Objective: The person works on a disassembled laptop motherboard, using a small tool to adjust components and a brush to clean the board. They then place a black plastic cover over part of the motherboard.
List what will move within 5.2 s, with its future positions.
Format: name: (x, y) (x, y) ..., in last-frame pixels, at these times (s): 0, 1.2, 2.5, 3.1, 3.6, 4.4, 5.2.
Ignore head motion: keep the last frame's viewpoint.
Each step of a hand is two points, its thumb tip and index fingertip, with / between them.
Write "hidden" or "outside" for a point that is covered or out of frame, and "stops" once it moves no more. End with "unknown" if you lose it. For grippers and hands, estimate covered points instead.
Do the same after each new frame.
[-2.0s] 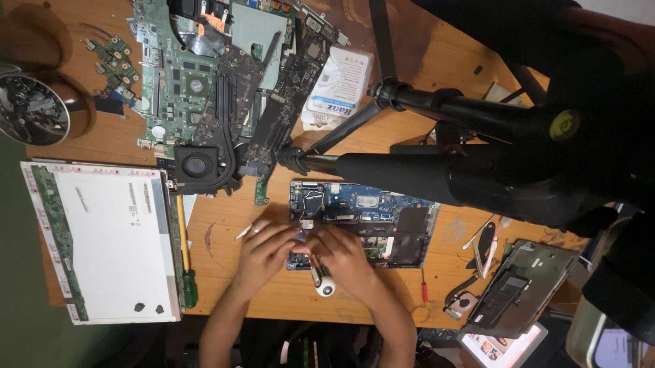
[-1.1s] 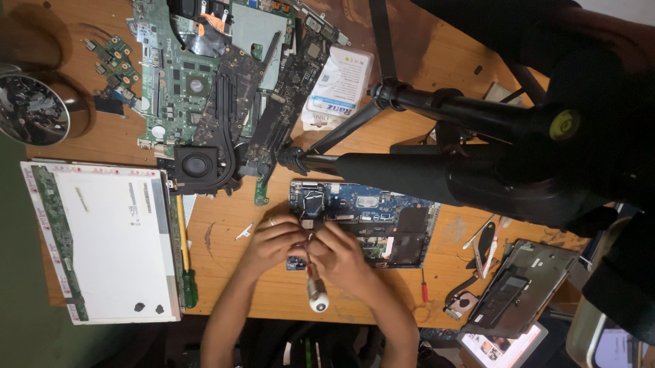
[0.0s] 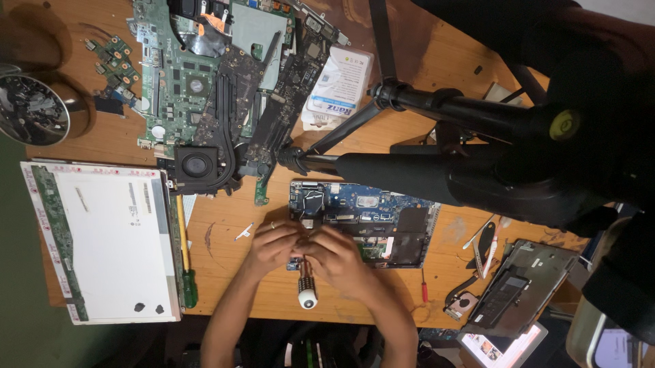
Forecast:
white-capped precision screwdriver: (306, 283) (269, 269) (251, 269) (305, 297) (306, 298) (499, 307) (439, 278)
left hand: (302, 237)/(299, 238) (300, 238)/(297, 233) (292, 232)/(288, 234) (303, 241)/(304, 239) (301, 246)/(303, 238) (352, 280)/(367, 265) (342, 287)/(346, 272)
right hand: (295, 250)/(298, 250) (309, 234)/(306, 224) (315, 236)/(305, 224) (307, 279)/(313, 263) (304, 275)/(301, 276) (470, 309)/(480, 308) (436, 295)/(443, 291)

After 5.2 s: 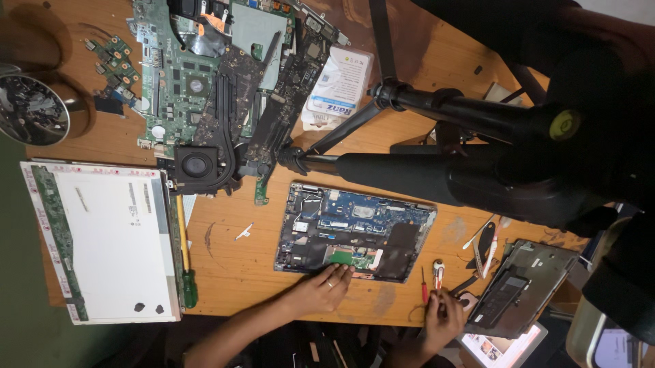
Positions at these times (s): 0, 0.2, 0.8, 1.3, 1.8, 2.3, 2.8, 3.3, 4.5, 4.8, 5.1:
left hand: (341, 287)/(345, 271) (349, 280)/(356, 263) (347, 266)/(344, 247) (341, 261)/(341, 240) (336, 258)/(338, 246) (332, 260)/(338, 245) (332, 262)/(339, 246) (332, 262)/(338, 246) (317, 266)/(314, 260) (315, 267)/(313, 264) (321, 274)/(317, 269)
right hand: (435, 294)/(443, 291) (434, 299)/(440, 298) (398, 291)/(406, 285) (396, 286)/(405, 280) (396, 291)/(402, 287) (399, 287)/(404, 288) (398, 288)/(403, 288) (482, 306)/(506, 314) (485, 302)/(508, 307) (460, 286)/(471, 295) (453, 291)/(467, 297)

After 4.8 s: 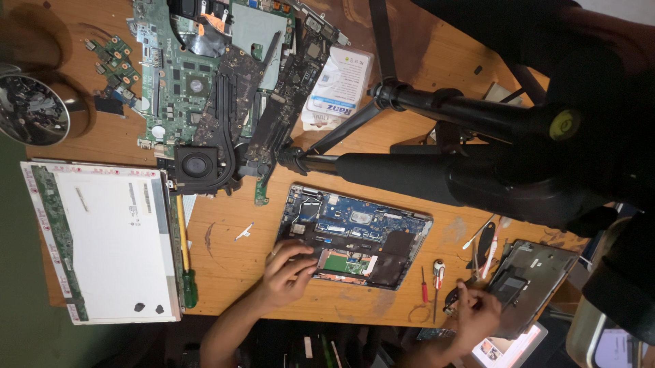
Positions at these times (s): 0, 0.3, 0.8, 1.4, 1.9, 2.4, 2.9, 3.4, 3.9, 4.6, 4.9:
black cooling fan with heat pipe: (457, 294) (460, 299) (488, 319) (481, 333) (379, 302) (387, 277) (398, 247) stops
left hand: (315, 267)/(313, 263) (321, 273)/(317, 268) (305, 277)/(303, 271) (321, 281)/(322, 265) (349, 303)/(348, 299) (337, 268)/(341, 247) (347, 236)/(350, 212) (345, 235)/(350, 216) (347, 227)/(351, 207) (347, 227)/(347, 207) (360, 245)/(367, 234)
right hand: (461, 285)/(471, 294) (454, 290)/(467, 296) (485, 314)/(489, 316) (497, 336)/(490, 324) (395, 304)/(394, 296) (409, 291)/(418, 276) (420, 258)/(432, 245) (422, 263)/(435, 248) (413, 265)/(421, 251) (401, 265)/(419, 246) (402, 266)/(420, 248)

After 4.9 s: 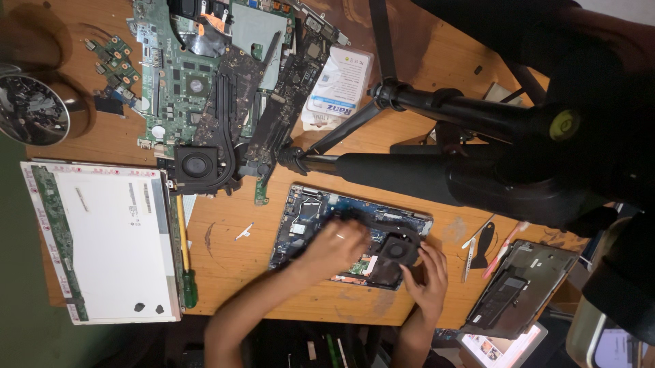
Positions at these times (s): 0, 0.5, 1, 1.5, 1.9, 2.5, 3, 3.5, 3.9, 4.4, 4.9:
black cooling fan with heat pipe: (396, 244) (402, 260) (429, 271) (425, 265) (412, 259) (410, 274) (417, 268) (414, 250) (414, 248) (412, 245) (410, 244)
left hand: (360, 245)/(367, 234) (387, 301)/(383, 292) (414, 281)/(416, 265) (420, 262)/(419, 256) (409, 254)/(411, 249) (406, 267)/(411, 262) (404, 256)/(409, 252) (399, 244)/(409, 237) (402, 242)/(408, 233) (400, 242)/(404, 231) (397, 240)/(403, 229)
right hand: (401, 266)/(420, 248) (423, 282)/(433, 255) (428, 288)/(452, 279) (421, 277)/(438, 272) (406, 274)/(421, 268) (415, 289)/(427, 269) (422, 285)/(427, 261) (421, 270)/(432, 248) (422, 268)/(431, 244) (419, 267)/(432, 243) (417, 266)/(432, 242)

